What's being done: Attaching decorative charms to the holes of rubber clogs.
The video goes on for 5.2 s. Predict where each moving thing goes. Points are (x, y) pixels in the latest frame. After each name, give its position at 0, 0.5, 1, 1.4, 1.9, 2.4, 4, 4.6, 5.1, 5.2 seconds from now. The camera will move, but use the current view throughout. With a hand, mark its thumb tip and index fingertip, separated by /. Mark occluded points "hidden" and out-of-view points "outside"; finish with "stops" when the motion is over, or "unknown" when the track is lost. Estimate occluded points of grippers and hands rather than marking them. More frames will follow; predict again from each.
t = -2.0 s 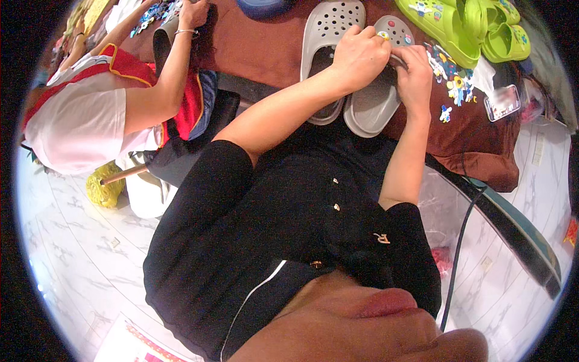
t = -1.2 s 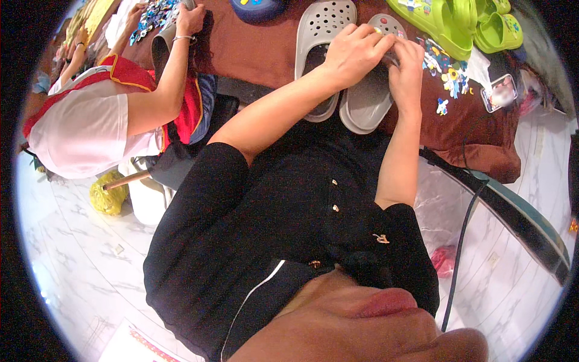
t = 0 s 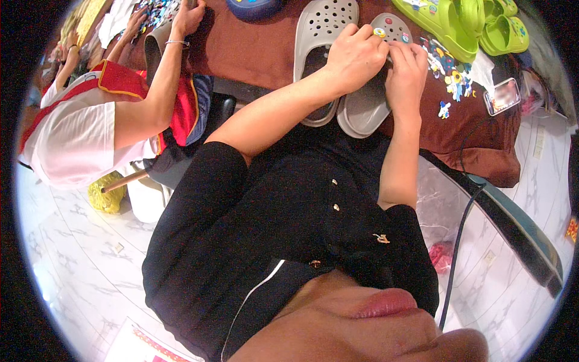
grey rubber clog with charms: (370, 85) (373, 85) (374, 85) (373, 86) (374, 84) (374, 84) (378, 74) stops
small white and blue charm: hidden hidden hidden hidden hidden hidden hidden (432, 76) (407, 62) (407, 61)
left hand: (377, 55)/(377, 51) (378, 54)/(377, 51) (376, 57)/(379, 51) (380, 57)/(379, 54) (380, 55)/(380, 51) (380, 56)/(378, 51) (360, 45)/(358, 41) stops
right hand: (395, 62)/(390, 48) (397, 59)/(390, 49) (399, 62)/(390, 49) (399, 64)/(391, 48) (398, 72)/(393, 49) (396, 72)/(401, 51) (439, 78)/(442, 77) (437, 80)/(436, 74) (414, 65)/(414, 61) (412, 64)/(413, 61)

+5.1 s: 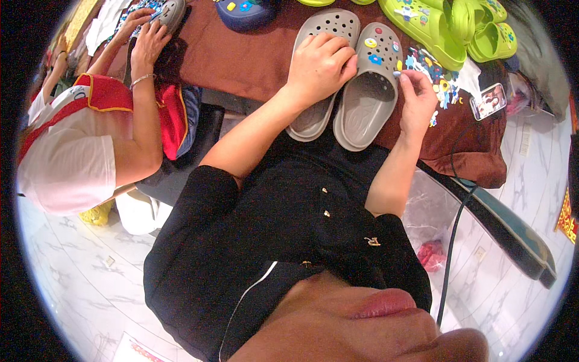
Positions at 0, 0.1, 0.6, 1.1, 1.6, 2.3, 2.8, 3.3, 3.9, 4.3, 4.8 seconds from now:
small white and blue charm: (397, 74) (398, 73) (396, 72) (395, 69) (389, 57) (384, 60) (390, 59) stops
right hand: (404, 76)/(404, 72) (402, 76)/(403, 72) (401, 75)/(399, 68) (397, 73)/(400, 68) (391, 60)/(396, 57) (406, 79)/(390, 62) (412, 78)/(405, 64) (431, 125)/(444, 116) (421, 103)/(433, 93) (433, 94)/(441, 88) (430, 88)/(433, 77)

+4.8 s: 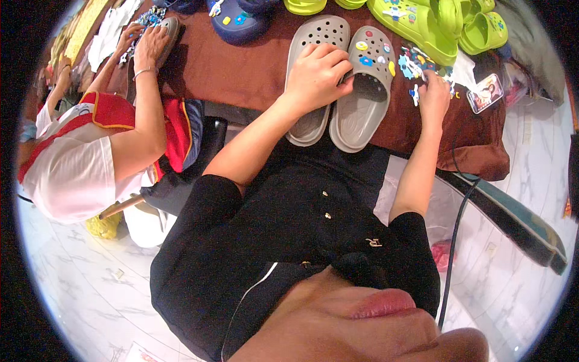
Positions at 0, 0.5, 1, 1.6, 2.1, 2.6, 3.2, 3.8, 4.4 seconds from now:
small yellow charm: hidden hidden hidden hidden hidden hidden hidden (438, 67) (381, 49)
right hand: (426, 86)/(427, 75) (404, 58)/(405, 53) (386, 55)/(385, 49) (396, 64)/(380, 51) (380, 52)/(384, 47) (415, 59)/(420, 57) (458, 97)/(461, 94) (441, 69)/(442, 68) (384, 45)/(387, 46)

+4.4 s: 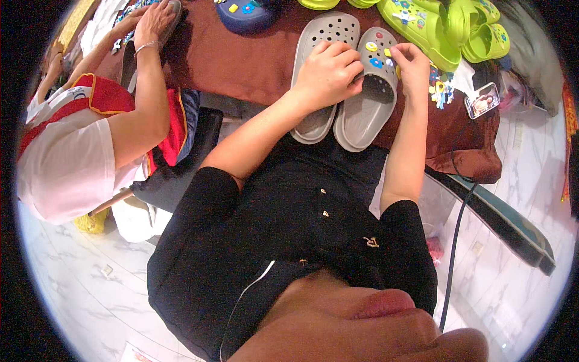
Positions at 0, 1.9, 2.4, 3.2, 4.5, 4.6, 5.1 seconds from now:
small yellow charm: (388, 52) (390, 53) (426, 66) hidden hidden hidden hidden
right hand: (391, 49)/(394, 50) (391, 57)/(393, 51) (420, 74)/(424, 69) (422, 58)/(423, 53) (426, 84)/(426, 76) (424, 72)/(426, 68) (416, 63)/(420, 62)

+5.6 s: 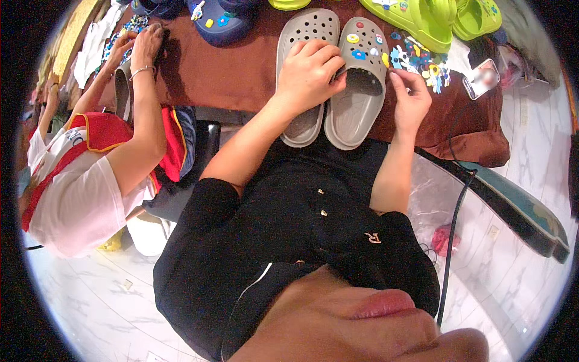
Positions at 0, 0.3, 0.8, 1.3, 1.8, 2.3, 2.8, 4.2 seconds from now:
right hand: (393, 75)/(396, 72) (386, 78)/(385, 69) (388, 81)/(385, 70) (389, 80)/(387, 71) (374, 87)/(384, 69) (377, 83)/(380, 69) (376, 81)/(379, 71) (377, 84)/(384, 69)

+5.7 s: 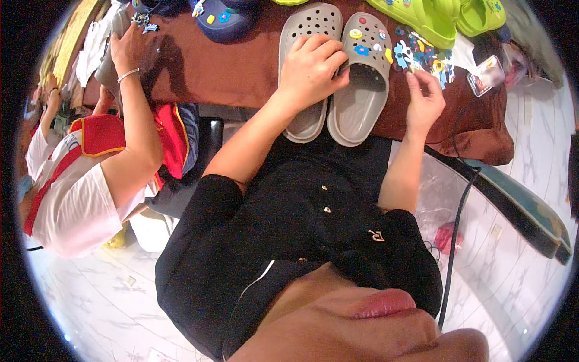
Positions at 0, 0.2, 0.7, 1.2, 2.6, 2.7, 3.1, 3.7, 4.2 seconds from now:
small white and yellow charm: (409, 70) (398, 70) (392, 65) (387, 65) (380, 65) (382, 65) stops
right hand: (410, 75)/(415, 73) (397, 78)/(402, 73) (392, 73)/(395, 68) (386, 76)/(391, 67) (384, 81)/(383, 70) (384, 82)/(385, 70) (380, 78)/(389, 61) (380, 78)/(382, 60) (412, 85)/(415, 80)

